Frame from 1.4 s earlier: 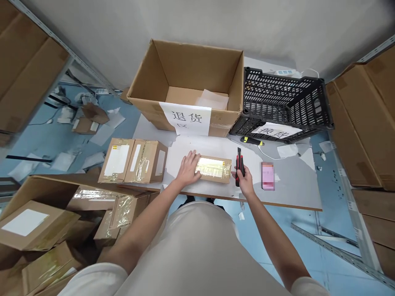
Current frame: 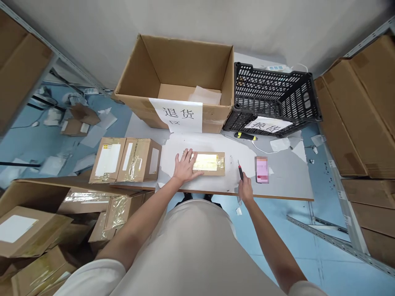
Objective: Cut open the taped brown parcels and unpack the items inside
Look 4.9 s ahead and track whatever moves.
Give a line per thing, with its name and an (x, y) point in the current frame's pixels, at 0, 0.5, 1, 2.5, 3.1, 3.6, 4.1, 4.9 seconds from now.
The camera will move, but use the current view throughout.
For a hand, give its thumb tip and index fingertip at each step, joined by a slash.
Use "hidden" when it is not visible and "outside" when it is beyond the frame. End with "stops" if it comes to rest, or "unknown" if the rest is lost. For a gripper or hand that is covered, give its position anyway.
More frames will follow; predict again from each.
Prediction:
red and black utility knife: (241, 173) (237, 167) (229, 176) stops
left hand: (202, 172)/(197, 154) (200, 176)/(203, 170) (196, 177)/(203, 170) unknown
right hand: (241, 180)/(244, 172) (234, 170)/(241, 160) (211, 160)/(210, 155) unknown

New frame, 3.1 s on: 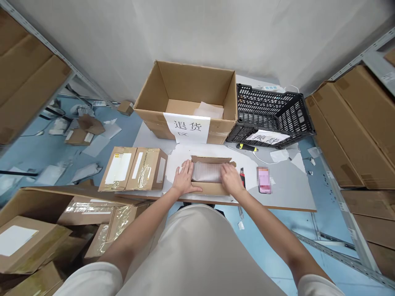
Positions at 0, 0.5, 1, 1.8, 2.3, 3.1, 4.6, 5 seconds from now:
white foam wrapping sheet: (207, 172) (204, 170) (204, 168) (206, 165) (212, 154) (167, 156) (165, 165) (165, 165)
pink illustrated booklet: hidden hidden hidden hidden (214, 152) (219, 146) (221, 167) (213, 161)
left hand: (201, 187)/(193, 163) (201, 183)/(193, 161) (196, 182)/(179, 160) (198, 177)/(179, 161) (199, 164)/(191, 149) (146, 153)/(147, 144) (204, 178)/(210, 178) (195, 177)/(202, 173)
right hand: (220, 177)/(220, 167) (215, 169)/(214, 165) unknown

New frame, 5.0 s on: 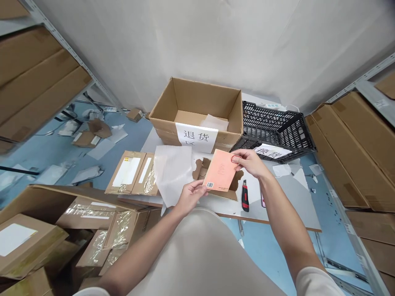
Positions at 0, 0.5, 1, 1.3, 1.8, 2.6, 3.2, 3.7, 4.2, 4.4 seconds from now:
small taped brown parcel: (216, 183) (216, 183) (216, 183) (216, 183) (216, 183) (216, 183) (216, 183) (219, 173) (321, 267) (317, 295)
white foam wrapping sheet: (173, 173) (173, 173) (173, 173) (173, 173) (173, 173) (180, 176) (184, 175) (193, 188) (263, 233) (272, 246)
pink illustrated booklet: (221, 170) (220, 172) (222, 179) (220, 170) (218, 168) (225, 129) hidden hidden hidden hidden
left hand: (204, 184)/(210, 182) (206, 185)/(209, 184) (210, 186)/(216, 185) (204, 183)/(206, 179) (205, 178)/(207, 176) (177, 191)/(181, 190) (184, 186)/(186, 178) (200, 188)/(198, 181) (259, 248)/(264, 235) (271, 272)/(274, 252)
right hand: (231, 159)/(228, 157) (235, 152)/(230, 153) (228, 162)/(224, 158) (232, 157)/(227, 155) (231, 152)/(226, 149) (229, 125)/(232, 121) (248, 190)/(249, 186) (227, 194)/(231, 185) outside outside

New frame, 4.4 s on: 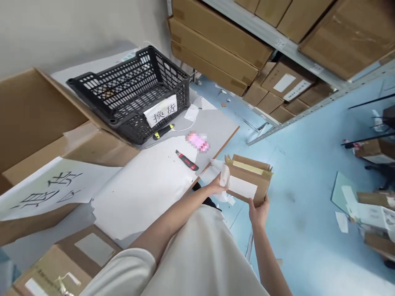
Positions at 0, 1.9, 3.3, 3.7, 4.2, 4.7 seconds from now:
taped brown parcel with white labels: (71, 265) (88, 253) (153, 186) (155, 189) stops
right hand: (250, 199)/(264, 193) (13, 275)/(49, 253) (173, 178)/(168, 170) (165, 180)/(166, 179) (161, 178)/(166, 181) (175, 187)/(165, 178)

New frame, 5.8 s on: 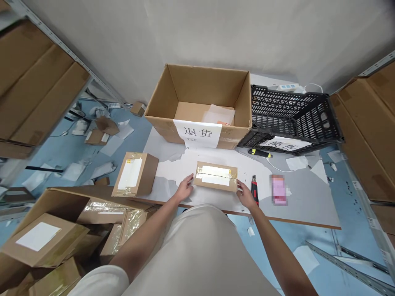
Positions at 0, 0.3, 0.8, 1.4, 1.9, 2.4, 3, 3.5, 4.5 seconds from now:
red and black utility knife: (254, 190) (254, 190) (254, 190) (254, 190) (254, 190) (254, 186) (228, 170) (212, 171) hidden
left hand: (193, 185)/(195, 174) (198, 185)/(200, 179) (197, 176)/(199, 182) (197, 192)/(200, 185) (200, 181)/(199, 174) (200, 180)/(196, 171) (206, 186)/(210, 182) stops
right hand: (236, 189)/(235, 180) (232, 192)/(230, 184) (234, 182)/(231, 187) (232, 199)/(229, 190) (237, 179)/(233, 184) (249, 191)/(257, 188) (235, 179)/(229, 165) (223, 175)/(208, 170) unknown

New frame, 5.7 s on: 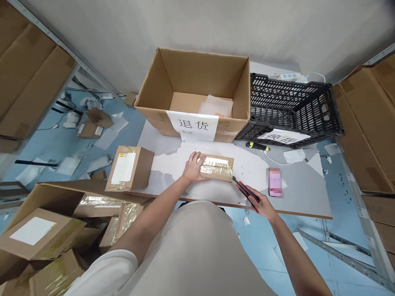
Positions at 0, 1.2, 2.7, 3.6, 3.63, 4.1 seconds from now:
red and black utility knife: (246, 192) (233, 185) (241, 187) (249, 187) (248, 186) (238, 179)
left hand: (209, 180)/(207, 157) (204, 164)/(201, 155) (211, 185)/(208, 163) (210, 183)/(205, 161) (209, 182)/(204, 161) (195, 180)/(194, 173)
right hand: (250, 197)/(247, 187) (232, 189)/(231, 186) (242, 193)/(243, 182) (246, 196)/(247, 190) (244, 194)/(245, 189) (235, 183)/(236, 179)

